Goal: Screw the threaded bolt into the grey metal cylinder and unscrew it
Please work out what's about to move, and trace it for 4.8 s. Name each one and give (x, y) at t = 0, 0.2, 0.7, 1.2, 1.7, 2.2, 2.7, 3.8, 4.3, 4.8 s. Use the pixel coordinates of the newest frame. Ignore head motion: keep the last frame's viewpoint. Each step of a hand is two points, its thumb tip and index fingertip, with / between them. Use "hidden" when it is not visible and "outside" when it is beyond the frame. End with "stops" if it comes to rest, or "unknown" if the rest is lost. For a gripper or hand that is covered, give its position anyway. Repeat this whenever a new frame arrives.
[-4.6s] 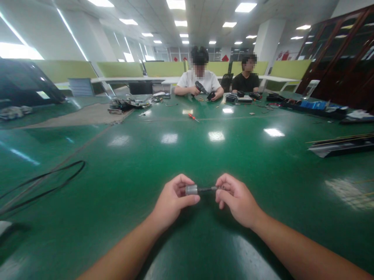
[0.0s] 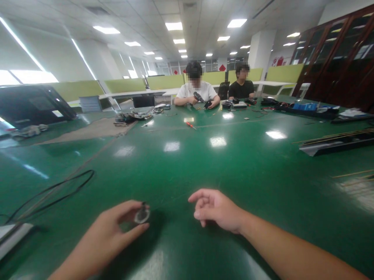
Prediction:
right hand: (195, 219)/(191, 204) (206, 209)/(200, 183) (207, 207)/(201, 193) (206, 205)/(200, 202) (203, 206)/(199, 204) (203, 205)/(200, 206) (204, 205)/(202, 208) (202, 202)/(200, 205) stops

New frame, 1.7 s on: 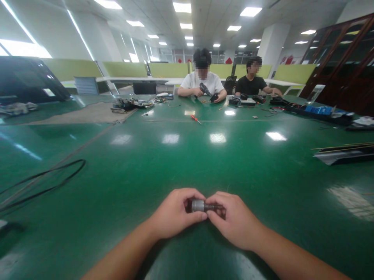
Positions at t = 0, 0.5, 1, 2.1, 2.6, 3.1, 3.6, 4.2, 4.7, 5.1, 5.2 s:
left hand: (207, 216)/(206, 207) (207, 217)/(206, 208) (207, 217)/(206, 207) (206, 211)/(205, 204) (207, 211)/(206, 203) (206, 211)/(205, 203) (205, 211)/(205, 203) (206, 211)/(204, 202) stops
right hand: (209, 214)/(204, 211) (209, 213)/(205, 214) (210, 213)/(208, 216) (209, 209)/(206, 212) (210, 208)/(207, 210) (210, 208)/(208, 209) (211, 208)/(208, 209) (211, 208)/(208, 208) (211, 207)/(209, 208) stops

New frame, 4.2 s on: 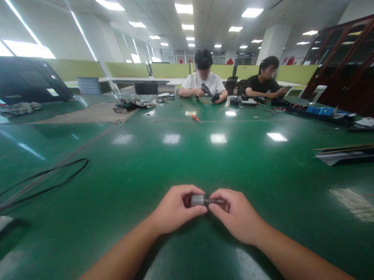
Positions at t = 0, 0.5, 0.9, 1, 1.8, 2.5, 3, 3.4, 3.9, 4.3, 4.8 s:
right hand: (212, 207)/(209, 207) (212, 206)/(210, 207) (212, 204)/(210, 206) (212, 203)/(209, 205) (211, 201)/(209, 205) (211, 202)/(210, 205) (212, 201)/(210, 205) (212, 200)/(211, 205) stops

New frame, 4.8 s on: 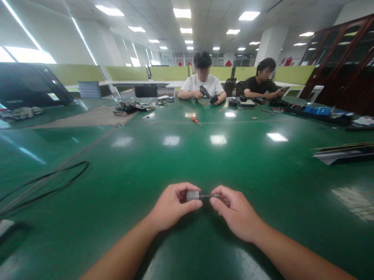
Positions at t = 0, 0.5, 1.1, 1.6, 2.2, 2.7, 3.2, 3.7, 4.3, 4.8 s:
left hand: (202, 205)/(201, 196) (202, 204)/(201, 195) (202, 204)/(200, 195) (202, 203)/(200, 195) (201, 202)/(199, 194) (200, 201)/(199, 193) (200, 199)/(198, 192) (199, 199)/(197, 192) stops

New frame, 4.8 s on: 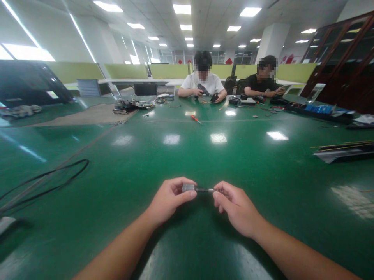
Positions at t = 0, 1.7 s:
right hand: (214, 194)/(214, 200) (213, 194)/(217, 207)

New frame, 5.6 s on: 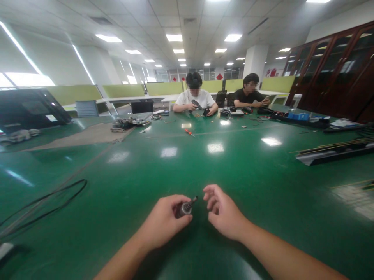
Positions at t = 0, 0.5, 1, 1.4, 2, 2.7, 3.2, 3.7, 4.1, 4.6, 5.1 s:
grey metal cylinder with threaded shaft: (186, 208) (193, 214) stops
left hand: (189, 218)/(193, 210) (197, 223)/(195, 211) (196, 227)/(194, 218) (197, 226)/(194, 217) (198, 226)/(195, 217) (195, 229)/(193, 218) stops
right hand: (210, 218)/(203, 196) (209, 221)/(202, 203) (204, 220)/(200, 218) (203, 221)/(199, 218) stops

